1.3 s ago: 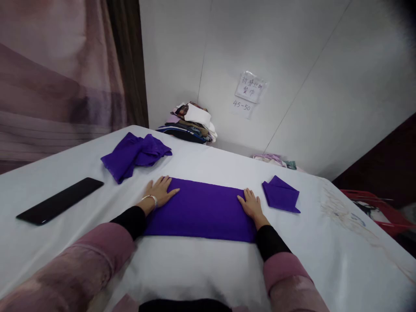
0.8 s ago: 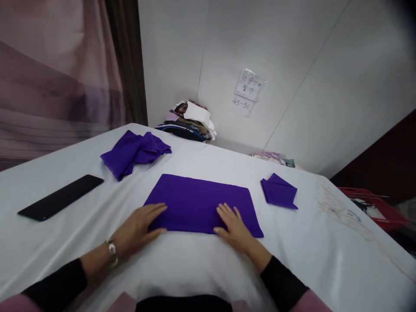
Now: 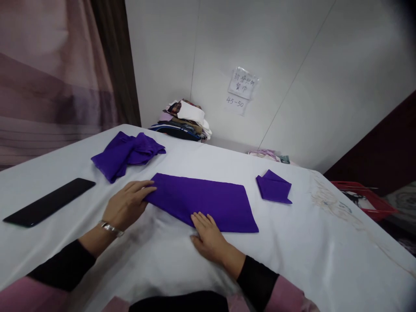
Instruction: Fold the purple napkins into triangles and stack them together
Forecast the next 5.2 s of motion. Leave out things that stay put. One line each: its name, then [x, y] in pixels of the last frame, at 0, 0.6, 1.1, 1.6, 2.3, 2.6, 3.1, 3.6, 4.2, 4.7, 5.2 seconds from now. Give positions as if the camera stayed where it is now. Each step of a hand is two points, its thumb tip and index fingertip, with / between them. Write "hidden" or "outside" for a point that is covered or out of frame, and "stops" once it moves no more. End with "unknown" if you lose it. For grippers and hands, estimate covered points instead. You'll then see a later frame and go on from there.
purple cloth napkin: [202, 203] [225, 201] [227, 205] stops
left hand: [144, 196]/[156, 188] [240, 217]/[249, 211] [211, 229]/[216, 214] [209, 230]/[216, 217] [209, 230]/[217, 214] [210, 237]/[215, 219] [216, 196]/[217, 187] [215, 193]/[213, 184] [213, 251]/[217, 221] [216, 236]/[220, 214] [223, 243]/[224, 218]
right hand: [193, 239]/[191, 216] [258, 205]/[242, 201] [248, 212]/[253, 194] [251, 209]/[256, 196] [253, 207]/[259, 194] [233, 232]/[233, 212] [208, 243]/[210, 214] [201, 249]/[203, 219] [223, 240]/[226, 215] [246, 222]/[250, 202] [203, 214]/[201, 198]

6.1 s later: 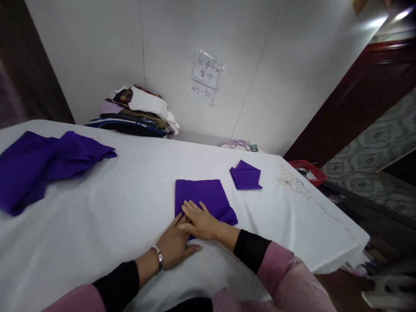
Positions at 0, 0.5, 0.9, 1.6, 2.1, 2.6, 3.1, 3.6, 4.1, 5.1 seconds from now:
purple cloth napkin: [202, 206] [202, 206] [202, 206] [202, 206] [202, 206] [202, 206] [203, 205] [187, 205] [180, 208] [162, 222]
left hand: [201, 248]/[202, 219] [201, 247]/[201, 219] [185, 201]/[186, 189] [189, 200]/[183, 187] [201, 239]/[197, 211] [202, 239]/[196, 214] [184, 235]/[196, 233] [144, 215]/[156, 214] [168, 238]/[177, 233] [151, 275]/[164, 246]
right hand: [181, 227]/[181, 205] [219, 215]/[221, 195] [178, 209]/[180, 189] [194, 208]/[197, 190] [188, 232]/[190, 208] [227, 211]/[230, 197] [217, 236]/[212, 219] [191, 245]/[179, 229] [183, 243]/[171, 230] [187, 245]/[178, 246]

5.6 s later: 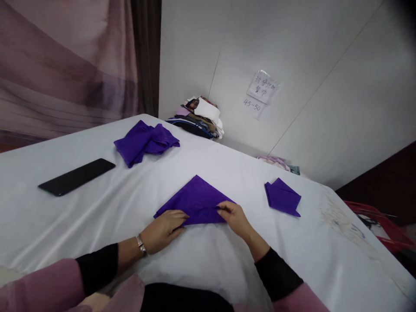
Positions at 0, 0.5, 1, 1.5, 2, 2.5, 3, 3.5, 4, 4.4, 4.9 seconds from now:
purple cloth napkin: [197, 202] [193, 199] [194, 197] stops
left hand: [183, 228]/[189, 224] [164, 212]/[169, 195] [158, 209]/[164, 196] [152, 210]/[160, 198] [151, 209]/[157, 211] [146, 208]/[156, 207] [201, 198]/[199, 185] stops
right hand: [218, 211]/[215, 209] [204, 184]/[200, 182] [202, 182]/[200, 177] [202, 182]/[201, 177] [201, 182]/[200, 177] [200, 182]/[199, 177] [200, 180]/[201, 172] [213, 181]/[214, 174] [235, 183]/[234, 179] [198, 191]/[200, 178] [196, 192]/[199, 179]

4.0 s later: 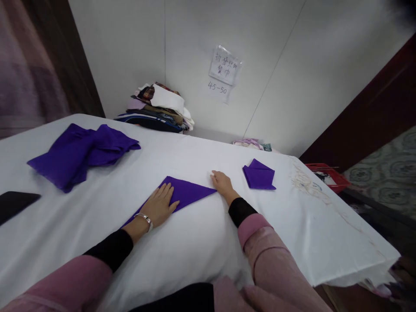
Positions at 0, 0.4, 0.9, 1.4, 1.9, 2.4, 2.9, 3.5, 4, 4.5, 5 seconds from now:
purple cloth napkin: [173, 195] [172, 199] [172, 199] [172, 199] [172, 199] [172, 199] [172, 199] [172, 199] [170, 199] [176, 212] [176, 208]
left hand: [178, 202]/[173, 188] [176, 201]/[174, 187] [178, 203]/[175, 188] [157, 212]/[154, 197] [111, 245]/[110, 230] [112, 242]/[123, 242] [176, 207]/[174, 188] [175, 205]/[169, 189] [168, 191]/[170, 189] [149, 207]/[161, 207] [144, 214]/[159, 208]
right hand: [213, 176]/[212, 172] [172, 197]/[172, 182] [171, 199]/[172, 182] [167, 201]/[167, 185] [167, 201]/[168, 186] [169, 204]/[167, 188] [169, 204]/[167, 187] [196, 187]/[196, 175] [190, 213]/[185, 198] [194, 212]/[186, 206] [176, 243]/[167, 241]

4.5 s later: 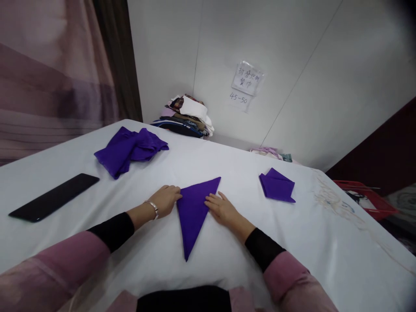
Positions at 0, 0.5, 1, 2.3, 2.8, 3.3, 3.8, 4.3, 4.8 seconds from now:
purple cloth napkin: [194, 208] [194, 204] [201, 197] stops
left hand: [173, 199]/[182, 201] [168, 204]/[180, 202] [182, 199]/[175, 205] [178, 196]/[180, 196] [177, 197]/[178, 194] [176, 195]/[176, 197] [176, 196]/[176, 200] [173, 195]/[181, 190] [205, 201]/[206, 189]
right hand: [210, 210]/[203, 204] [194, 235]/[186, 231] [209, 183]/[212, 180] [213, 176]/[214, 177] [212, 178]/[212, 180] [212, 178]/[212, 178] [213, 178]/[212, 175] [214, 177]/[210, 178] [215, 179]/[211, 179]

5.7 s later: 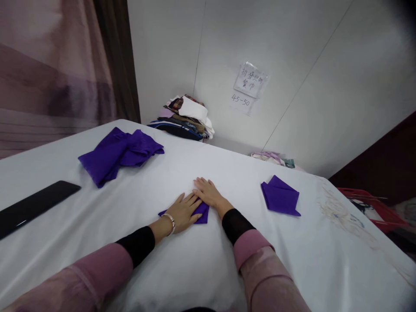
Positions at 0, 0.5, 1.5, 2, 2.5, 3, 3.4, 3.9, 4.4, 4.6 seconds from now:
purple cloth napkin: [194, 209] [196, 207] [200, 193] [196, 209] stops
right hand: [193, 191]/[192, 182] [210, 189]/[204, 185] [227, 203]/[220, 203] [222, 219]/[216, 219] [179, 216]/[187, 195] [199, 226]/[207, 204] stops

